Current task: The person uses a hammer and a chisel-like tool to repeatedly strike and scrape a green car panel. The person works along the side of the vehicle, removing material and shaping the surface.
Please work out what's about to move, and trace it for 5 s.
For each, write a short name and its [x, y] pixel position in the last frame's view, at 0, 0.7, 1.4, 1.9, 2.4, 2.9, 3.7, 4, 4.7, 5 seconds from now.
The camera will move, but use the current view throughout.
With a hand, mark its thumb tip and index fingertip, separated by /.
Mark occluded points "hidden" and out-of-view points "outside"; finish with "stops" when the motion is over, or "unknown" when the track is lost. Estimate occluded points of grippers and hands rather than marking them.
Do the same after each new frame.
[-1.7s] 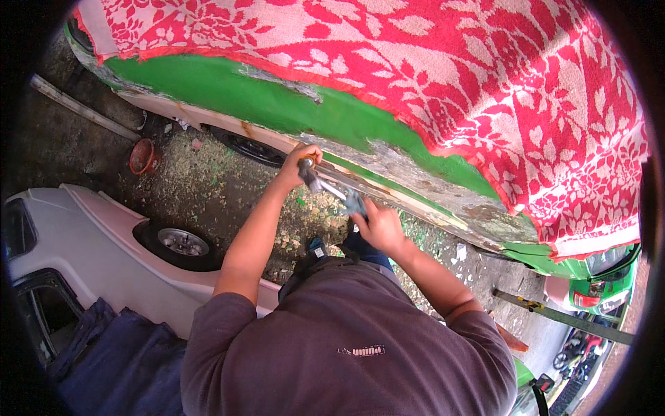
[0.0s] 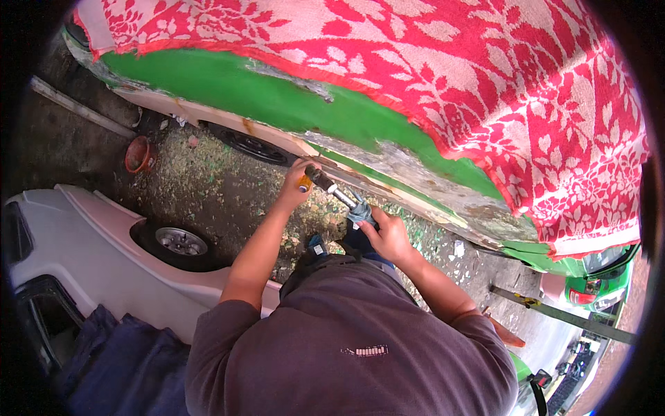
metal hammer with blue wrapped grip: [346, 199] [347, 205] [353, 205] [346, 205] [329, 212] [342, 205] [328, 214] [323, 210] [325, 195] [327, 187]
orange-handled chisel tool: [306, 179] [304, 175] [300, 170] [305, 174] [305, 164] [305, 175] [300, 170] [301, 167] [302, 158] [302, 159]
left hand: [317, 178]/[314, 177] [316, 174]/[313, 174] [309, 168]/[306, 169] [313, 171]/[312, 172] [315, 163]/[313, 162] [316, 173]/[312, 174] [308, 171]/[304, 169] [307, 164]/[306, 164] [309, 158]/[307, 157] [309, 158]/[306, 158]
right hand: [359, 225]/[366, 211] [361, 232]/[368, 218] [364, 232]/[372, 223] [361, 232]/[369, 221] [347, 225]/[354, 212] [356, 230]/[363, 213] [348, 229]/[352, 211] [344, 225]/[349, 209] [347, 215]/[354, 201] [345, 212]/[355, 200]

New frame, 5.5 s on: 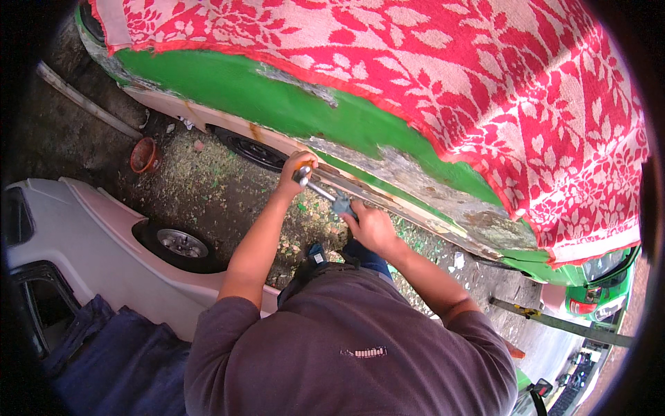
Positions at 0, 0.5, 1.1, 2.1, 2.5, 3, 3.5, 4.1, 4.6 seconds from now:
metal hammer with blue wrapped grip: [326, 194] [338, 212] [335, 218] [348, 217] [351, 208] [354, 215] [349, 212] [356, 219] [358, 211]
orange-handled chisel tool: [306, 163] [302, 177] [307, 178] [322, 167] [319, 174] [317, 173] [316, 173] [321, 175] [312, 173]
left hand: [313, 168]/[311, 167] [312, 177]/[308, 178] [317, 179]/[313, 176] [327, 171]/[326, 166] [326, 177]/[324, 173] [323, 179]/[322, 173] [324, 178]/[320, 174] [327, 177]/[325, 173] [321, 177]/[318, 174]
right hand: [344, 220]/[352, 209] [353, 233]/[360, 218] [351, 237]/[358, 221] [359, 234]/[365, 221] [363, 229]/[369, 215] [365, 233]/[370, 218] [364, 233]/[369, 218] [365, 234]/[372, 222] [369, 234]/[380, 229]

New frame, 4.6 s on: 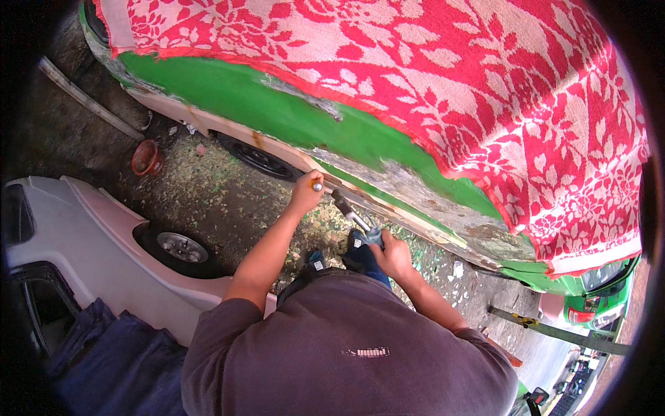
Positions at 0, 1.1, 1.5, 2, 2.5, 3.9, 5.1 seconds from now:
metal hammer with blue wrapped grip: [361, 223] [345, 225] [359, 225] [369, 226] [372, 238] [362, 230] [377, 227]
orange-handled chisel tool: [316, 183] [319, 187] [319, 189] [329, 197] [337, 202] [337, 187] [336, 197]
left hand: [325, 187]/[321, 184] [326, 192]/[320, 186] [325, 192]/[320, 187] [336, 202]/[332, 197] [342, 205]/[338, 200] [344, 195]/[339, 189] [342, 202]/[340, 195]
right hand: [370, 246]/[382, 241] [362, 246]/[371, 239] [366, 243]/[378, 238] [376, 249]/[388, 244] [380, 259]/[394, 256] [374, 252]/[384, 247] [382, 250]/[393, 247]

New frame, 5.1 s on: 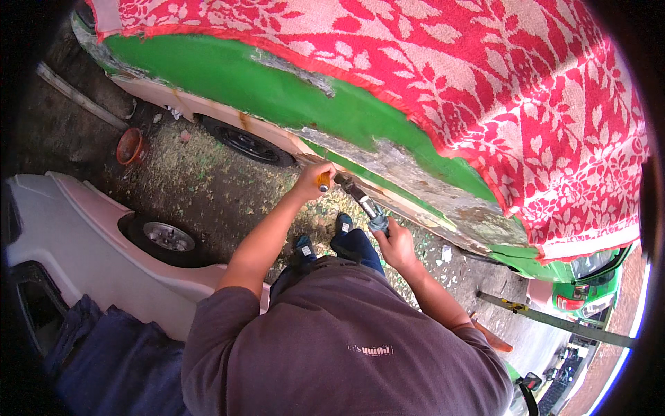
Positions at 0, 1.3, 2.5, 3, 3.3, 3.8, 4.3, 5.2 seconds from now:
metal hammer with blue wrapped grip: [368, 207] [351, 221] [355, 226] [357, 220] [366, 220] [353, 227] [352, 238] [362, 228]
right hand: [373, 231]/[384, 228] [366, 239]/[377, 232] [369, 238]/[379, 232] [369, 239]/[380, 232] [376, 239]/[385, 230] [368, 244]/[376, 235] [367, 246]/[375, 237] [371, 240]/[382, 233]

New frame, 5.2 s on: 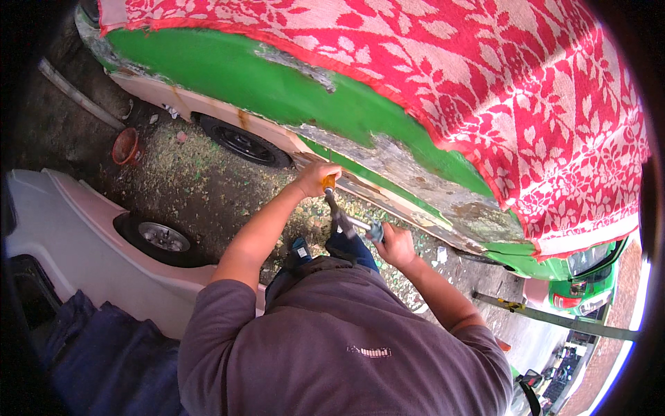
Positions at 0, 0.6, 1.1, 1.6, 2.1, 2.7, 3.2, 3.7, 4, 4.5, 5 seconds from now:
metal hammer with blue wrapped grip: [361, 224] [363, 209] [381, 203] [377, 188] [394, 196] [389, 194] [381, 198] [355, 223] [365, 204] [357, 228] [352, 223]
orange-handled chisel tool: [329, 180] [333, 170] [340, 161] [344, 156] [319, 190] [332, 187] [328, 190] [328, 184] stops
left hand: [334, 184]/[332, 177] [339, 177]/[335, 169] [347, 167]/[341, 159] [352, 162]/[350, 156] [322, 191]/[321, 185] [334, 191]/[336, 184] [330, 193]/[332, 188] [329, 188]/[332, 182] [330, 188]/[333, 185] [333, 186]/[334, 183] [327, 188]/[330, 183]
right hand: [370, 235]/[381, 229] [372, 230]/[383, 224] [378, 223]/[386, 219] [382, 211]/[391, 207] [390, 219]/[398, 221] [386, 217]/[395, 222] [382, 223]/[394, 228] [374, 240]/[381, 227] [378, 230]/[387, 221] [374, 245]/[380, 231] [371, 240]/[377, 228]

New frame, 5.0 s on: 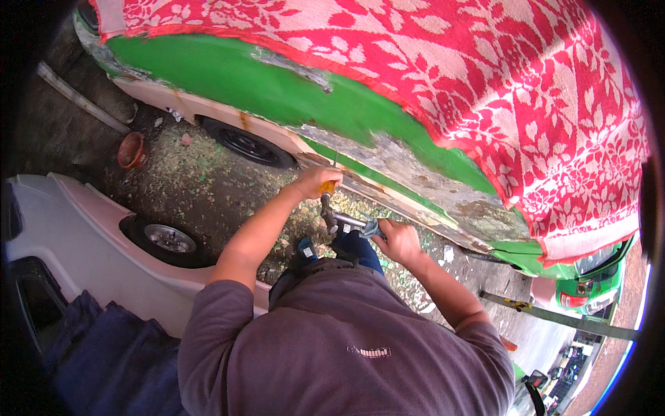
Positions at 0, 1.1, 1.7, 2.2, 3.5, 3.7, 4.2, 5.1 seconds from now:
metal hammer with blue wrapped grip: [354, 223] [359, 227] [376, 211] [370, 213] [365, 215] [366, 217] [364, 210] [387, 189]
orange-handled chisel tool: [328, 185] [333, 181] [333, 180] [331, 181] [333, 176] [336, 174] [336, 173] [345, 158]
left hand: [330, 188]/[332, 183] [338, 184]/[336, 179] [335, 189]/[337, 178] [336, 185]/[336, 180] [340, 182]/[336, 177] [342, 179]/[337, 175] [342, 180]/[340, 174] [351, 161]/[351, 159]
right hand: [373, 240]/[379, 228] [373, 241]/[384, 234] [381, 235]/[393, 231] [378, 238]/[390, 235] [378, 235]/[388, 229] [379, 236]/[389, 230] [377, 231]/[387, 227] [386, 214]/[395, 211]

